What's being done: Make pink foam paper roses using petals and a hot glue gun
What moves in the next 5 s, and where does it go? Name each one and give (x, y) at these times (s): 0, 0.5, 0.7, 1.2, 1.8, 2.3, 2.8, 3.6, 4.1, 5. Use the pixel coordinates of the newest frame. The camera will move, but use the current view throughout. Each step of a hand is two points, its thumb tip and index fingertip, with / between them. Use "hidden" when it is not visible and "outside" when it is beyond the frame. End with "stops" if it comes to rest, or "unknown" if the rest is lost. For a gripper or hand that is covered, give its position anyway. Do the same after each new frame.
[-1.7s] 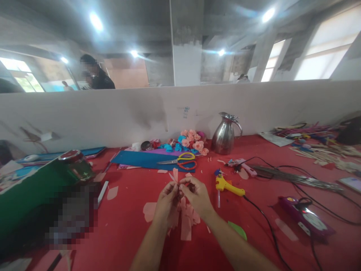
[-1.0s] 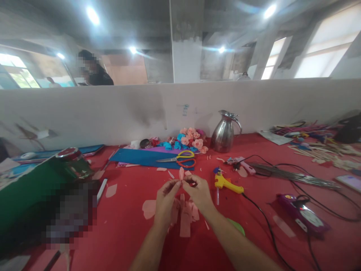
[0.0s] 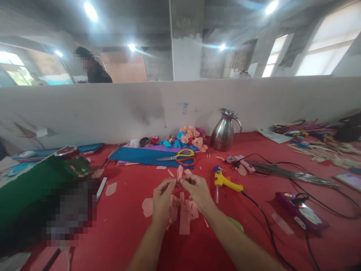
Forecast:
rolled pink foam rose bud: (180, 175) (182, 173) (182, 173) (170, 173) (171, 173) (176, 175) (178, 175) (173, 172) (178, 172) (179, 175)
yellow hot glue gun: (224, 181) (224, 181) (224, 181) (224, 181) (210, 174) (199, 187) (199, 189) (220, 183) (225, 185) (225, 185)
left hand: (176, 182)/(178, 182) (181, 183)/(179, 179) (182, 182)/(180, 180) (171, 180)/(169, 180) (171, 181)/(171, 182) (174, 181)/(175, 181) (175, 182)/(176, 181) (174, 181)/(172, 181) (178, 182)/(174, 180) (180, 182)/(178, 181)
right hand: (181, 181)/(179, 181) (183, 179)/(181, 179) (182, 179)/(180, 181) (235, 188)/(229, 181) (205, 179)/(204, 179) (192, 193)/(191, 190) (193, 195)/(192, 193) (222, 185)/(216, 174) (179, 182)/(176, 181) (182, 183)/(180, 186)

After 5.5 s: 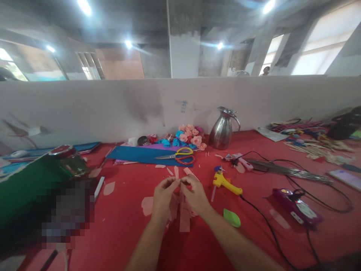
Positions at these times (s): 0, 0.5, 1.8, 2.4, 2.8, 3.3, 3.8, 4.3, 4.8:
rolled pink foam rose bud: (177, 174) (180, 174) (176, 174) (140, 165) (138, 172) (153, 174) (157, 172) (157, 180) (155, 181)
left hand: (180, 181)/(177, 180) (181, 181)/(182, 177) (181, 181)/(182, 179) (149, 172)/(147, 171) (146, 177)/(146, 179) (158, 180)/(157, 182) (159, 180)/(157, 185) (164, 183)/(162, 187) (165, 182)/(163, 183)
right hand: (181, 183)/(178, 186) (182, 180)/(180, 183) (181, 183)/(175, 185) (184, 186)/(180, 186) (176, 202)/(174, 204) (175, 210)/(176, 210) (178, 205)/(174, 205) (178, 203)/(174, 203) (177, 199)/(175, 201)

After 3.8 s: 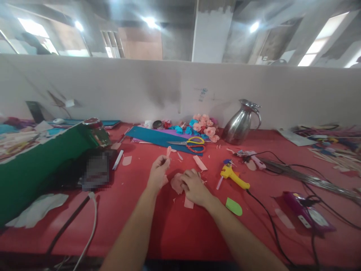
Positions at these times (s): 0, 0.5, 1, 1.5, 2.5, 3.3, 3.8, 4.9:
rolled pink foam rose bud: (169, 153) (168, 159) (166, 160) (164, 162) (165, 170) (172, 170) (173, 166) (169, 167)
pink foam petal: (177, 183) (177, 182) (177, 181) (178, 178) (178, 170) (186, 170) (187, 163) (184, 168)
left hand: (170, 160)/(168, 164) (175, 163)/(172, 166) (176, 162)/(174, 163) (177, 163)/(176, 164) (178, 172)/(175, 173) (186, 170)/(185, 168) (189, 166)/(187, 165) (183, 169)/(182, 166)
right hand: (184, 185)/(181, 184) (185, 183)/(181, 182) (184, 179)/(182, 180) (183, 176)/(180, 179) (186, 171)/(183, 172) (186, 173)/(188, 178) (190, 168)/(192, 171) (230, 180)/(229, 169)

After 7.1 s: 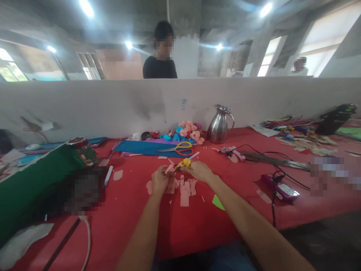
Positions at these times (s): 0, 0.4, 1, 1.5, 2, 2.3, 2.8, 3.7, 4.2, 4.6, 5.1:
rolled pink foam rose bud: (168, 170) (168, 169) (168, 169) (168, 170) (168, 170) (160, 167) (175, 168) (170, 163) (176, 164) stops
yellow hot glue gun: (186, 163) (184, 163) (183, 161) (183, 162) (183, 163) (201, 155) (219, 167) stops
pink foam petal: (172, 169) (172, 169) (172, 169) (172, 170) (172, 169) (169, 166) (172, 165) (180, 162) stops
left hand: (169, 172)/(168, 167) (169, 172)/(169, 166) (169, 172)/(169, 166) (169, 173)/(169, 166) (170, 173)/(169, 167) (167, 168)/(166, 166) (183, 174)/(180, 164) (172, 168)/(174, 170) (177, 171)/(177, 171) stops
right hand: (181, 168)/(186, 167) (180, 170)/(186, 168) (179, 166)/(184, 164) (177, 167)/(183, 165) (180, 166)/(186, 165) (203, 159)/(203, 154) (187, 171)/(180, 161) (184, 158)/(181, 158) (184, 160)/(182, 160) stops

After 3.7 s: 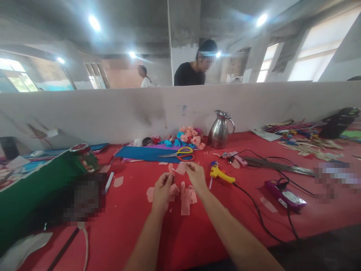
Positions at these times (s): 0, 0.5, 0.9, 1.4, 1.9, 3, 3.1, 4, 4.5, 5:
rolled pink foam rose bud: (170, 169) (177, 171) stops
left hand: (173, 175)/(174, 177) (178, 178)/(178, 177) (180, 178)/(179, 177) (180, 178)/(179, 176) (180, 178)/(179, 177) (178, 178)/(179, 176) (178, 178)/(179, 176) (177, 179)/(179, 177) stops
right hand: (185, 164)/(181, 164) (185, 166)/(182, 167) (184, 166)/(182, 166) (184, 166)/(182, 168) (185, 166)/(182, 169) (184, 175)/(183, 169) (182, 176)/(183, 170) (181, 175)/(183, 170) stops

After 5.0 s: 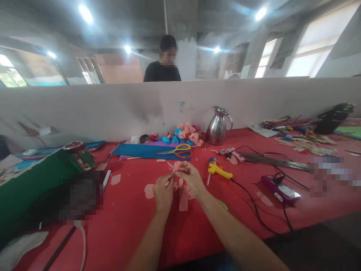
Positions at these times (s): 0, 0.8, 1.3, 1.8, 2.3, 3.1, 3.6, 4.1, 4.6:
pink foam petal: (177, 166) (178, 167) (179, 166) (180, 166) (178, 167) (173, 173) (173, 171) stops
right hand: (177, 173)/(180, 166) (179, 173)/(181, 164) (179, 173)/(180, 165) (180, 171)/(182, 164) (177, 173)/(179, 166) (174, 180)/(174, 170) (174, 178)/(173, 175) (176, 175)/(175, 173) (178, 173)/(176, 174)

